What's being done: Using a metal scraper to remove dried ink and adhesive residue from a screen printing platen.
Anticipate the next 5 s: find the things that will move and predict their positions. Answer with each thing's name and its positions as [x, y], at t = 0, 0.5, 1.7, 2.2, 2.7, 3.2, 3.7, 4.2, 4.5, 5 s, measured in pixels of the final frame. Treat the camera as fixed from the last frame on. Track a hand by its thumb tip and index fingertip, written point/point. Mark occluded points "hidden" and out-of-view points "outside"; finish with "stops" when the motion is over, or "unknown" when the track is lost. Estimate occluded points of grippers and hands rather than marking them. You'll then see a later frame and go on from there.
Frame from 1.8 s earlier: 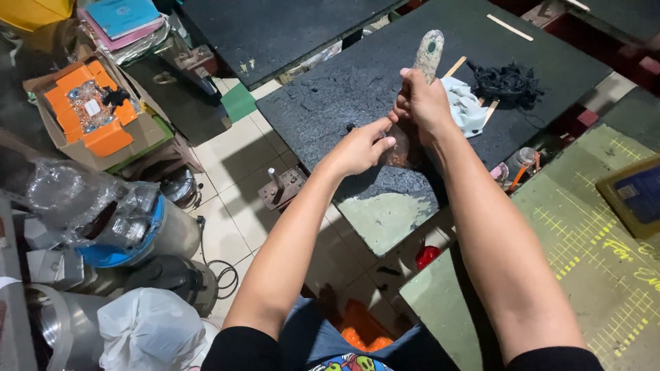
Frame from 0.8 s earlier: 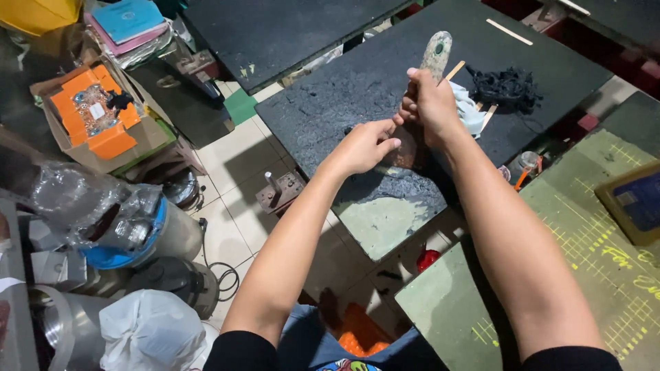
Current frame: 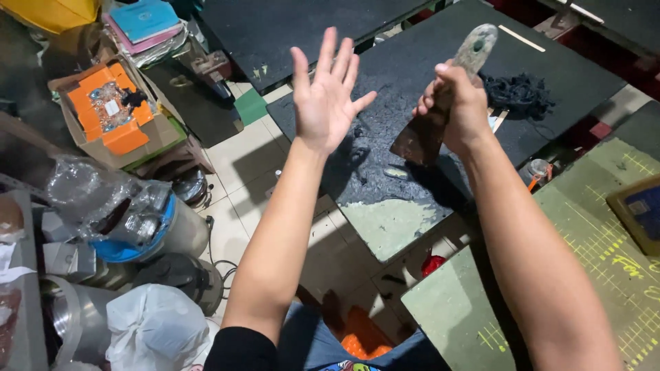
rusty metal scraper with paint-crusted handle: [443, 103] [423, 115] [426, 115] [420, 113] [418, 116] [415, 118] [409, 124] [413, 117] [425, 106] [418, 119]
left hand: [294, 55]/[337, 30] [282, 78]/[324, 52] [382, 122]/[384, 100] [403, 143]/[396, 145] [398, 152]/[383, 154] [394, 157]/[378, 159] [390, 162]/[373, 164] [392, 157]/[380, 162] [399, 144]/[389, 149] [397, 156]/[381, 161]
right hand: [437, 68]/[439, 89] [380, 107]/[385, 98] [417, 62]/[414, 84] [420, 62]/[417, 69] [416, 68]/[409, 89] [411, 75]/[407, 98] [405, 79]/[399, 101] [410, 68]/[402, 93] [425, 55]/[416, 79] [418, 69]/[410, 95]

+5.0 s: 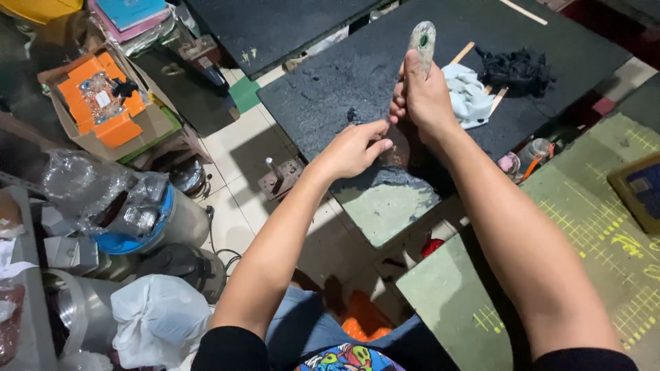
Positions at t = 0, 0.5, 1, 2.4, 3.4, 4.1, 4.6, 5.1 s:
rusty metal scraper with paint-crusted handle: [410, 103] [395, 110] [395, 115] [416, 109] [403, 124] [480, 96] [489, 136] [503, 193]
left hand: [390, 143]/[373, 148] [381, 152]/[365, 156] [378, 157]/[362, 160] [397, 151]/[381, 155] [386, 163]/[370, 166] [397, 191]/[399, 170] [400, 188]/[397, 189] [408, 183]/[401, 188]
right hand: [408, 50]/[401, 78] [390, 62]/[389, 91] [389, 68]/[386, 97] [414, 54]/[409, 86] [399, 71]/[393, 102] [491, 35]/[480, 53] [485, 132]/[481, 103] [539, 230]/[520, 226]

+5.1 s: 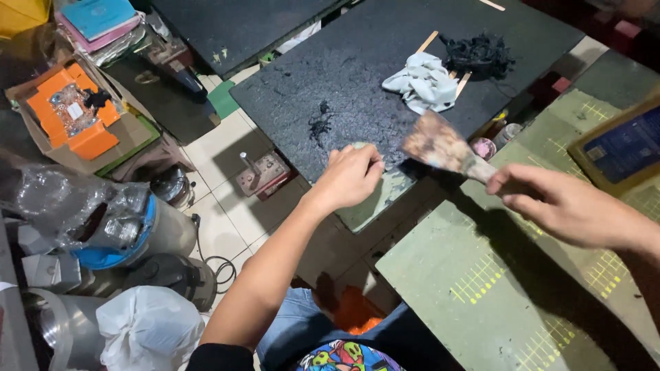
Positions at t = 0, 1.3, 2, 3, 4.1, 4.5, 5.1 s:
rusty metal scraper with paint-crusted handle: [472, 165] [441, 177] [410, 175] [386, 172] [379, 171] [381, 153] [379, 177]
left hand: [383, 164]/[378, 170] [333, 151]/[337, 142] [355, 168]/[351, 166] [310, 162]/[322, 151] [314, 180]/[327, 153] [310, 180]/[316, 146] [311, 179]/[313, 145]
right hand: [508, 197]/[490, 195] [467, 201]/[462, 172] [434, 196]/[427, 173] [407, 180]/[428, 189] [397, 191]/[423, 197] [406, 161]/[403, 158] [390, 192]/[412, 202]

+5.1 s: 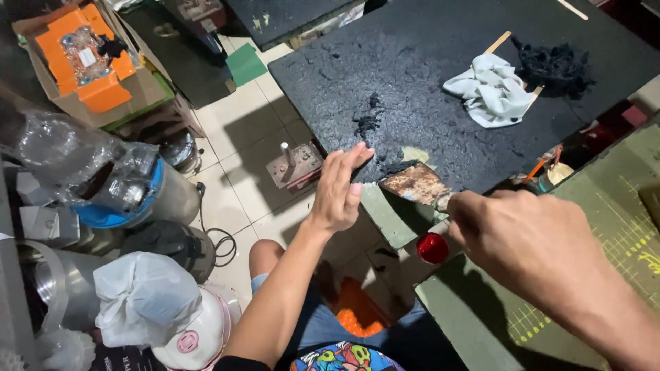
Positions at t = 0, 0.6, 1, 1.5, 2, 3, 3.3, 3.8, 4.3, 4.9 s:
rusty metal scraper with paint-crusted handle: [439, 196] [454, 156] [453, 196] [451, 171] [454, 201] [462, 181] [454, 178] [463, 160] [438, 214] [416, 206]
left hand: [356, 184]/[361, 143] [352, 183]/[362, 143] [359, 185]/[370, 143] [361, 185]/[368, 141] [362, 184]/[371, 142] [364, 184]/[370, 141] [370, 183]/[373, 138] [366, 174]/[365, 129] [347, 161]/[346, 117] [334, 188]/[330, 141]
right hand: [452, 217]/[474, 231] [488, 158]/[475, 156] [471, 222]/[471, 205] [473, 181]/[469, 175] [471, 219]/[472, 206] [476, 194]/[495, 216] [474, 196]/[495, 215] [496, 164]/[489, 159] [470, 265]/[459, 220] [434, 249]/[444, 229]

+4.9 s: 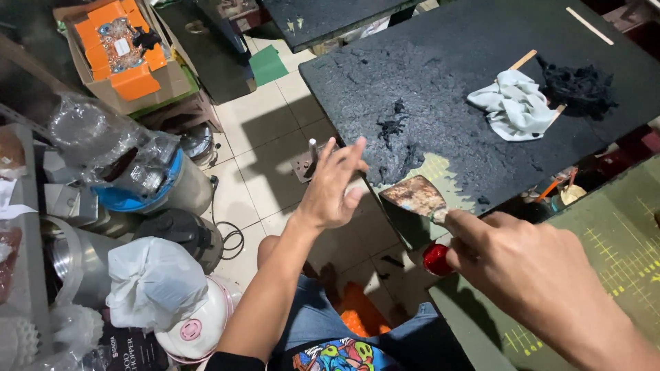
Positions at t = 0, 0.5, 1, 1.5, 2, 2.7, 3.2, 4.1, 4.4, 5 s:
rusty metal scraper with paint-crusted handle: [437, 211] [414, 202] [437, 213] [409, 236] [417, 210] [419, 201] [423, 203] [419, 198] [419, 194] [505, 109]
left hand: [359, 188]/[359, 143] [433, 215]/[442, 205] [453, 217]/[469, 212] [446, 238]/[434, 240] [452, 210]/[440, 220] [457, 199]/[448, 203] [460, 210]/[456, 210] [453, 205]/[450, 202] [452, 190]/[453, 183] [378, 187]/[377, 156]
right hand: [453, 254]/[464, 235] [433, 249]/[443, 217] [479, 288]/[479, 233] [405, 296]/[417, 297] [425, 250]/[437, 266] [436, 229]/[448, 248] [436, 241]/[445, 257] [433, 234]/[445, 246] [433, 230]/[442, 242] [592, 97]/[585, 92]

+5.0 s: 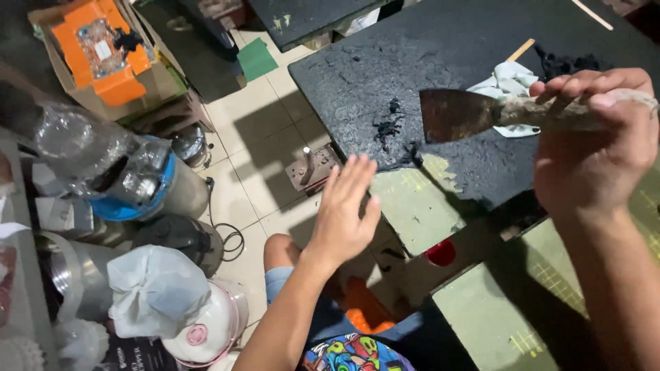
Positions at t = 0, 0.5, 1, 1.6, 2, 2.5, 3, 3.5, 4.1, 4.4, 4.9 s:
rusty metal scraper with paint-crusted handle: [510, 113] [517, 165] [510, 147] [462, 206] [443, 196] [445, 193] [440, 193] [455, 205] [413, 197] [435, 207] [395, 202]
left hand: [378, 195]/[376, 162] [417, 191]/[411, 146] [409, 172]/[416, 148] [389, 169]/[397, 154] [427, 223]/[436, 198] [433, 224]/[434, 193] [423, 218]/[426, 189] [441, 241]/[435, 196] [395, 197]/[402, 188] [424, 206]/[424, 194] [369, 207]/[383, 198]
right hand: [605, 101]/[597, 95] [583, 161]/[597, 144] [570, 132]/[577, 126] [473, 250]/[486, 217] [465, 230]/[475, 214] [463, 234]/[471, 207] [458, 222]/[470, 217] [470, 243]/[476, 208] [421, 230]/[435, 215] [455, 238]/[459, 218] [417, 248]/[411, 216]

